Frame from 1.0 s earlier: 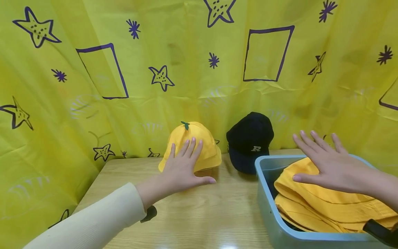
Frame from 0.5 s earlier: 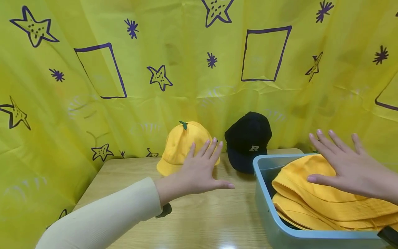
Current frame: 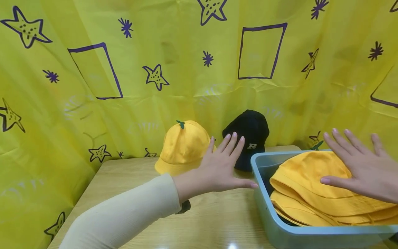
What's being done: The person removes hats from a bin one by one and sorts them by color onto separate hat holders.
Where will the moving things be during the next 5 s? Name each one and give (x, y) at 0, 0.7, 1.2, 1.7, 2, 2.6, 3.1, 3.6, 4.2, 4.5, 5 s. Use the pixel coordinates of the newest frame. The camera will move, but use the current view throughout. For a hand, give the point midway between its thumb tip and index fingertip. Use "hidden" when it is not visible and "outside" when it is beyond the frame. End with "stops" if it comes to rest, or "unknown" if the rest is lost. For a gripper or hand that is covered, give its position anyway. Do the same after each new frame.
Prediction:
light blue plastic bin: (328, 199) (328, 199) (328, 199) (328, 199) (325, 196) (322, 198) (313, 199) (303, 201) (295, 200) (286, 199) (274, 199)
yellow bucket hat with green sprout: (327, 184) (327, 184) (327, 184) (327, 184) (328, 181) (324, 181) (314, 184) (305, 187) (298, 185) (291, 184) (280, 185)
yellow bucket hat with green sprout: (323, 217) (323, 217) (323, 217) (323, 217) (322, 215) (318, 215) (309, 217) (300, 221) (292, 220) (285, 219) (273, 218)
left hand: (253, 161) (283, 171) (291, 179) (298, 194) (298, 199) (293, 201) (283, 203) (272, 205) (265, 206) (256, 207) (243, 208)
right hand: (327, 156) (363, 164) unknown

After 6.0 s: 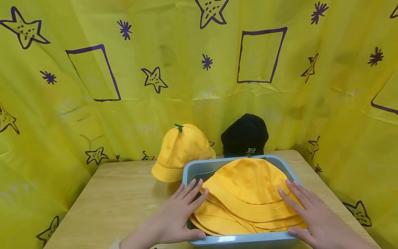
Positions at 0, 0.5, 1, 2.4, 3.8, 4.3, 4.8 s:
light blue plastic bin: (243, 203) (232, 201) (226, 200) (221, 201) stops
yellow bucket hat with green sprout: (249, 190) (239, 189) (234, 187) (226, 187) (226, 187) (226, 189) (229, 174)
yellow bucket hat with green sprout: (244, 222) (233, 220) (228, 220) (233, 197) stops
yellow bucket hat: (215, 225) (204, 222) (198, 219) (187, 218) stops
left hand: (210, 211) (197, 208) (189, 206) (179, 206) (180, 210) stops
right hand: (284, 210) (270, 209) (262, 207) (261, 179) (245, 170) (244, 174) (248, 155)

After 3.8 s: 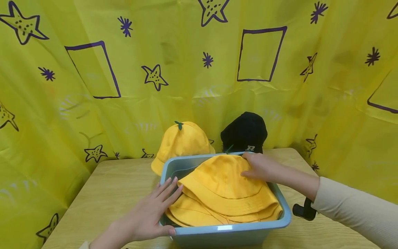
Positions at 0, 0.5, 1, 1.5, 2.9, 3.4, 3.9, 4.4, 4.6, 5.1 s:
yellow bucket hat with green sprout: (226, 185) (226, 186) (230, 171) (232, 152) (214, 124) (213, 121) (210, 125) (212, 133) (208, 133) (188, 116)
left hand: (182, 206) (182, 206) (182, 207) (184, 206) (198, 153) (196, 144) (194, 140) (182, 137) (174, 128) (156, 107)
right hand: (245, 167) (244, 171) (248, 152) (248, 134) (232, 104) (225, 100) (223, 104) (222, 111) (224, 118) (222, 146)

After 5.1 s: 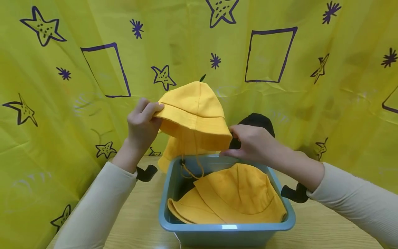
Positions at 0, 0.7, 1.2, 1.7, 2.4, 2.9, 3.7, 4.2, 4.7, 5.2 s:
yellow bucket hat with green sprout: (194, 116) (184, 84) (182, 85) (183, 114) (188, 137) (189, 138) (189, 138) (185, 138) stops
left hand: (163, 107) (150, 93) (151, 101) (157, 126) (167, 152) (170, 156) (177, 166) (184, 186) (192, 208) (193, 210)
right hand: (228, 146) (228, 109) (226, 102) (224, 118) (227, 141) (226, 146) (228, 151) (232, 158) (241, 163) (251, 173)

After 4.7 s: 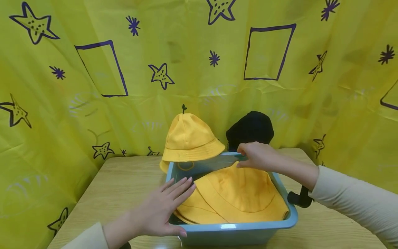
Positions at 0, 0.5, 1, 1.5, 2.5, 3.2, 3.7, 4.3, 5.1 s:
yellow bucket hat with green sprout: (239, 192) (239, 192) (240, 192) (239, 176) (235, 153) (227, 154) (224, 152) (215, 137) (202, 117)
left hand: (193, 208) (195, 210) (194, 210) (195, 210) (196, 183) (207, 183) unknown
right hand: (242, 162) (252, 172) (252, 176) (249, 157) (271, 120) (265, 122) (260, 120) (238, 156) (237, 136)

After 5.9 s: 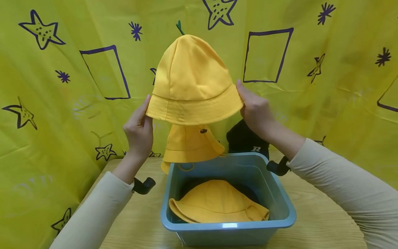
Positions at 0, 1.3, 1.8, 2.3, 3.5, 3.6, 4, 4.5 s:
yellow bucket hat with green sprout: (192, 82) (189, 117) (188, 135) (190, 140) stops
left hand: (153, 102) (164, 128) (165, 147) (169, 154) (181, 174) (184, 180) (189, 198) (193, 205)
right hand: (240, 89) (222, 120) (222, 144) (222, 149) (222, 149) (220, 152) (209, 168) (203, 190)

